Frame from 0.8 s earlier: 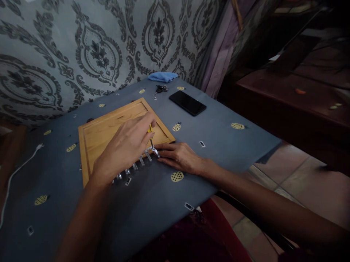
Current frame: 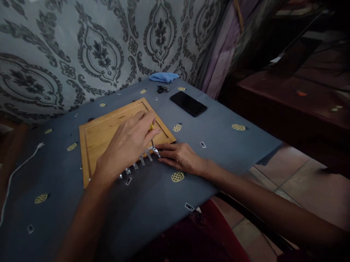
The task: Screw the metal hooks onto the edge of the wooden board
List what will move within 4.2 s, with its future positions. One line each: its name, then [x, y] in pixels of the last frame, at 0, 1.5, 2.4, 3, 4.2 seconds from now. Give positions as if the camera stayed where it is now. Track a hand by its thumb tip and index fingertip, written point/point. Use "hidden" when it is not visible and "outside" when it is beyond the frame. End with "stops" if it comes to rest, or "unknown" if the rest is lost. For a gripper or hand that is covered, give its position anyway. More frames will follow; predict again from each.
yellow and black screwdriver: [151, 131] [150, 135] [153, 138] [151, 138] [153, 141]
left hand: [155, 129]/[153, 130] [151, 100]/[153, 109] [172, 100]/[167, 114] [167, 100]/[160, 115] [175, 109]/[169, 121]

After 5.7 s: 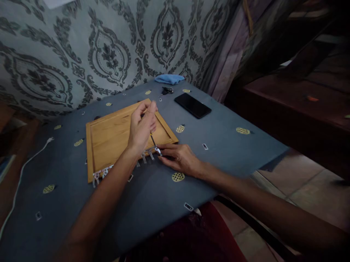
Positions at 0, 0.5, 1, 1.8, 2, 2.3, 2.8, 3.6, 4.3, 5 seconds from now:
yellow and black screwdriver: [151, 135] [152, 137] [149, 137] [155, 138] [155, 138] [155, 137] [149, 137] [151, 139] [145, 126] [152, 137]
left hand: [160, 99]/[155, 112] [165, 102]/[162, 114] [152, 102]/[151, 115] [169, 104]/[166, 116] [172, 104]/[167, 117] [177, 107]/[170, 118] [154, 101]/[150, 113] [160, 110]/[158, 119] [162, 112]/[160, 119] [160, 109]/[157, 119]

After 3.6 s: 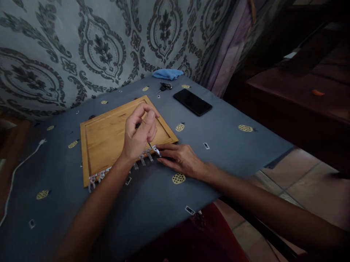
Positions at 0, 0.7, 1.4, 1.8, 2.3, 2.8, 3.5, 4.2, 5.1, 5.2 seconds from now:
yellow and black screwdriver: [149, 142] [141, 128] [150, 140] [152, 140] [151, 138] [154, 139] [154, 138] [152, 136] [153, 140] [154, 140]
left hand: [158, 109]/[157, 119] [161, 111]/[159, 120] [158, 109]/[156, 119] [166, 110]/[166, 118] [162, 100]/[156, 112] [175, 108]/[169, 119] [166, 97]/[160, 113] [158, 93]/[154, 110] [158, 101]/[154, 116] [160, 102]/[155, 117]

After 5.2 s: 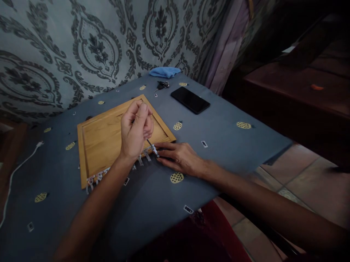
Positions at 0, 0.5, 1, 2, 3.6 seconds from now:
yellow and black screwdriver: [148, 140] [150, 142] [148, 140] [143, 143] [132, 123]
left hand: [153, 101]/[150, 117] [162, 106]/[159, 120] [158, 102]/[155, 115] [149, 107]/[147, 121] [147, 105]/[147, 117]

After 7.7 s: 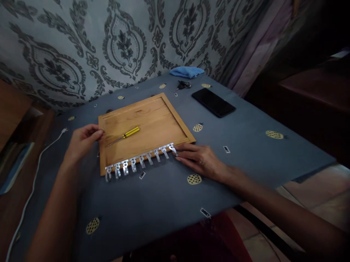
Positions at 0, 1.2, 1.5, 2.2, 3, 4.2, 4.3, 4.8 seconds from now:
yellow and black screwdriver: [126, 135] [126, 135] [126, 135] [126, 135] [132, 131] [151, 121] [158, 124] [166, 130]
left hand: [105, 131]/[102, 132] [173, 143]/[174, 146] [174, 145]/[174, 147] [173, 145]/[173, 147] [136, 130]/[135, 128] [159, 117]/[144, 91] [165, 121]/[155, 95] [168, 131]/[169, 108]

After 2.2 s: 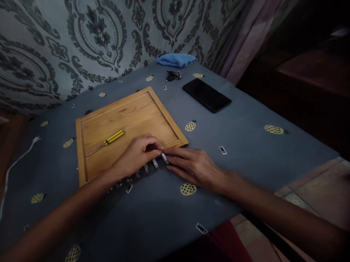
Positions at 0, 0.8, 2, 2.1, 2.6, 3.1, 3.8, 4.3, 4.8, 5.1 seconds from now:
yellow and black screwdriver: [108, 141] [114, 135] [125, 130] [135, 133] [148, 138] [152, 139] [159, 136] [155, 135] [157, 133] [157, 133]
left hand: [161, 151]/[161, 153] [117, 136]/[117, 133] [129, 128]/[98, 93] [140, 133]/[118, 97] [149, 141]/[145, 114] [151, 142]/[153, 118] [160, 134]/[170, 120] [156, 132]/[165, 117] [156, 132]/[165, 116] [160, 128]/[166, 116]

